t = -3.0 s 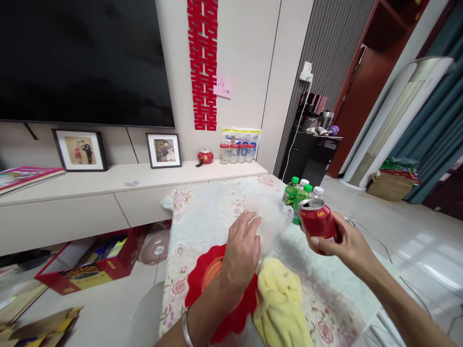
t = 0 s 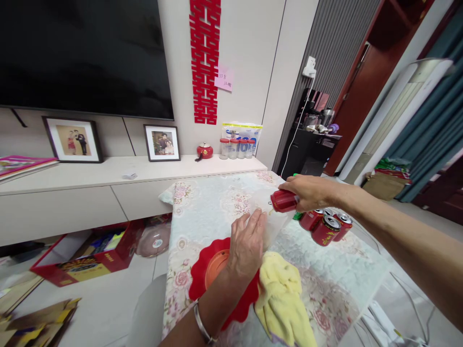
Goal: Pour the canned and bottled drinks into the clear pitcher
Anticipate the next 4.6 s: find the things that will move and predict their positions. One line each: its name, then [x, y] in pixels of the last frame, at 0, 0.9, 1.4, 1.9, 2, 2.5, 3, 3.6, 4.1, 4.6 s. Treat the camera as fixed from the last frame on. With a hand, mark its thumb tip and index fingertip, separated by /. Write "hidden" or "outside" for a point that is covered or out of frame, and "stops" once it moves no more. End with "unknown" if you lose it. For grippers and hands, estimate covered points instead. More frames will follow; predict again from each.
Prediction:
red drink can with silver top: [285, 200] [285, 200] [285, 200] [284, 201] [284, 201] [283, 202] [282, 202] [280, 201] [273, 194] [282, 193]
right hand: [300, 206]/[290, 201] [299, 205]/[289, 201] [301, 203]/[287, 201] [301, 203]/[284, 199] [301, 203]/[283, 200] [299, 201]/[280, 200] [297, 201]/[278, 198] [296, 196]/[278, 194] [290, 196]/[275, 196] [291, 201]/[278, 182]

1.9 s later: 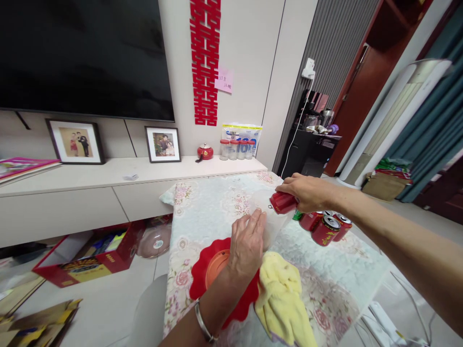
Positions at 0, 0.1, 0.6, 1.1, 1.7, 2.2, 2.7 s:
red drink can with silver top: [284, 201] [284, 201] [282, 202] [282, 202] [280, 201] [273, 194] [281, 193]
right hand: [300, 202]/[283, 199] [300, 202]/[282, 200] [298, 201]/[280, 200] [296, 201]/[278, 198] [295, 196]/[277, 194] [289, 196]/[274, 196] [291, 201]/[277, 182]

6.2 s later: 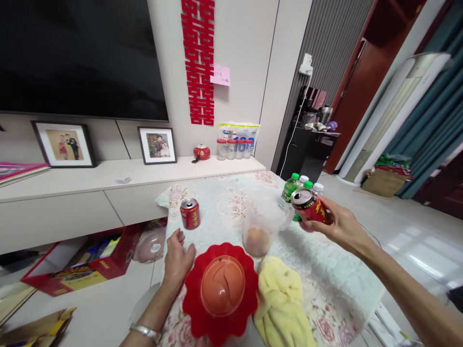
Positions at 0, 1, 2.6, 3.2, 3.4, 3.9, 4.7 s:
red drink can with black rim: hidden [297, 200] [289, 198] [284, 199] [282, 200] [280, 201] [276, 192]

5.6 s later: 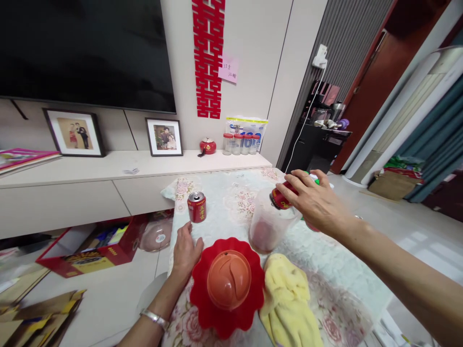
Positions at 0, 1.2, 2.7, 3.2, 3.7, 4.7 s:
red drink can with black rim: [285, 195] [271, 269] [190, 223] [194, 224] stops
red drink can with silver top: [350, 232] [350, 232] [350, 232] [357, 227] [361, 236] [325, 201]
left hand: [198, 236]/[193, 222] [218, 244]/[214, 228] [201, 224]/[184, 213] unknown
right hand: [300, 196]/[279, 192] [279, 293]/[261, 255] [343, 255]/[345, 250] [346, 224]/[349, 221] [338, 233]/[345, 234] [315, 209]/[310, 189]

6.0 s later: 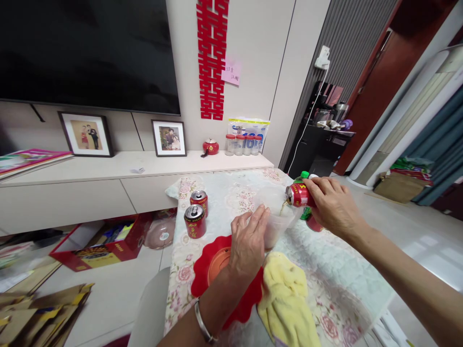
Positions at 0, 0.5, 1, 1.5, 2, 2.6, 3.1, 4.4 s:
red drink can with silver top: [300, 195] [299, 194] [297, 195] [295, 196] [293, 196] [290, 196] [289, 197] [298, 194]
right hand: [313, 197]/[303, 182] [313, 196]/[301, 182] [312, 194]/[299, 182] [309, 196]/[296, 182] [310, 195]/[292, 183] [306, 192]/[289, 186] [304, 192]/[287, 186] [303, 204]/[298, 180]

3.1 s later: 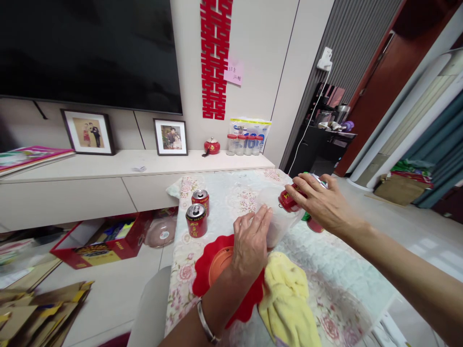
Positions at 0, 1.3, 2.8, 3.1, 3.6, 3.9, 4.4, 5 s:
red drink can with silver top: [292, 198] [300, 195] [225, 204] [224, 207] [222, 205] stops
red drink can with silver top: [315, 225] [315, 225] [315, 225] [325, 215] [325, 217] [325, 219] [325, 223] [324, 199]
left hand: [256, 232]/[270, 210] [254, 233]/[270, 209] [230, 203]/[227, 195] [227, 208]/[227, 193] [234, 208]/[240, 193] [236, 220]/[242, 204] [240, 257]/[247, 240] [260, 230]/[274, 215]
right hand: [306, 192]/[289, 187] [305, 205]/[301, 181] [330, 237]/[335, 231] [323, 219]/[328, 217] [319, 217]/[326, 216] unknown

